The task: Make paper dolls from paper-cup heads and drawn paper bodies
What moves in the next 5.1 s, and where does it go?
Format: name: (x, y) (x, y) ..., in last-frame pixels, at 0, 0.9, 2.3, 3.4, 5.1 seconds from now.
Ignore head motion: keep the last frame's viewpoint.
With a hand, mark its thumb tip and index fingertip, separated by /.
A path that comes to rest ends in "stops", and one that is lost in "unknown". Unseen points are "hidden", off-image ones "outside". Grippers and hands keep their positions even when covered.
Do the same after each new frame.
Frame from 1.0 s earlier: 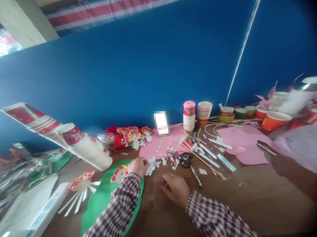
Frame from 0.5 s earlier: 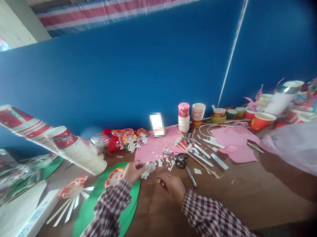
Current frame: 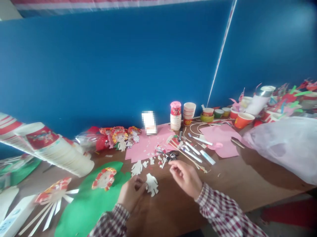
paper doll body cutout, white with a red printed back: (152, 185) (151, 185) (148, 190) (153, 184) (155, 177)
white marker pen with a blue tip: (192, 155) (187, 152) (171, 184) (175, 172) hidden
left hand: (147, 184)/(143, 186) (161, 204)/(156, 183) (154, 209)/(155, 191) (161, 200)/(158, 183) (163, 195)/(158, 183)
right hand: (173, 169)/(169, 163) (190, 155)/(189, 153) (162, 182)/(165, 179) (166, 173)/(168, 170) unknown

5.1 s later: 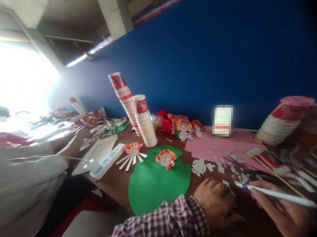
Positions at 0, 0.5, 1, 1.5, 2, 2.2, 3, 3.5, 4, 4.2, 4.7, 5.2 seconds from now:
paper doll body cutout, white with a red printed back: (228, 189) (230, 190) (227, 188) (228, 190) (228, 191) (228, 192) (213, 168) (207, 163) (208, 164) (206, 162) (221, 175) (235, 196)
white marker pen with a blue tip: hidden (268, 188) (268, 189) (269, 188) (261, 188) (260, 187) (270, 185) (255, 210) (273, 205) (254, 209) (281, 198) (272, 186)
left hand: (246, 223)/(232, 199) (237, 213)/(237, 198) (238, 216)/(238, 197) (239, 218)/(237, 199) (239, 219)/(237, 202) (240, 220)/(235, 203) (207, 166)/(206, 169) (204, 159)/(200, 162) (202, 159)/(201, 162) (201, 158)/(200, 161) (218, 182)/(220, 179) (244, 219)/(239, 196)

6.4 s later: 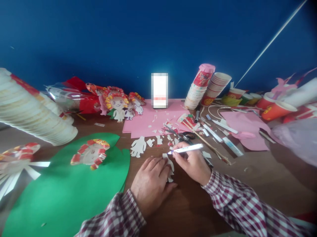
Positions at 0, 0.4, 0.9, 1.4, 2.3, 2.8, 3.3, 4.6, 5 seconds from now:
right hand: (174, 152)/(174, 152) (175, 153)/(174, 152) (176, 153)/(175, 154) (176, 155)/(175, 155) (176, 154)/(175, 155) (177, 155)/(176, 156) (177, 156)/(177, 157) stops

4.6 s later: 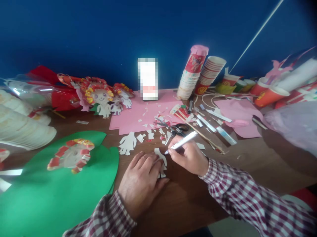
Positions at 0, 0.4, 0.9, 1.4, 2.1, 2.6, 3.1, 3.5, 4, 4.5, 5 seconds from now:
right hand: (170, 150)/(171, 151) (170, 150)/(170, 152) (170, 151)/(171, 153) (170, 150)/(170, 152) (170, 152)/(171, 155) (170, 153)/(172, 155) (171, 153)/(171, 154) (171, 155)/(172, 156) (172, 155)/(172, 157) stops

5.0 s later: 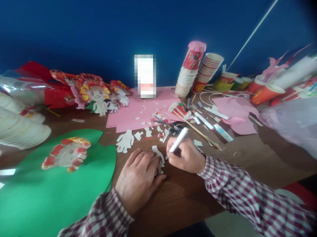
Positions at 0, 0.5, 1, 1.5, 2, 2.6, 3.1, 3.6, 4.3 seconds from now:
white marker pen with a blue tip: (178, 141) (177, 142) (178, 142) (186, 138) (185, 145) (183, 145) stops
right hand: (169, 154)/(170, 156) (169, 155)/(169, 156) (170, 155)/(170, 156) (172, 147)/(170, 144) (171, 154)/(173, 154) (170, 155)/(172, 157) (171, 154)/(173, 155) (169, 155)/(173, 156) (169, 153)/(171, 153)

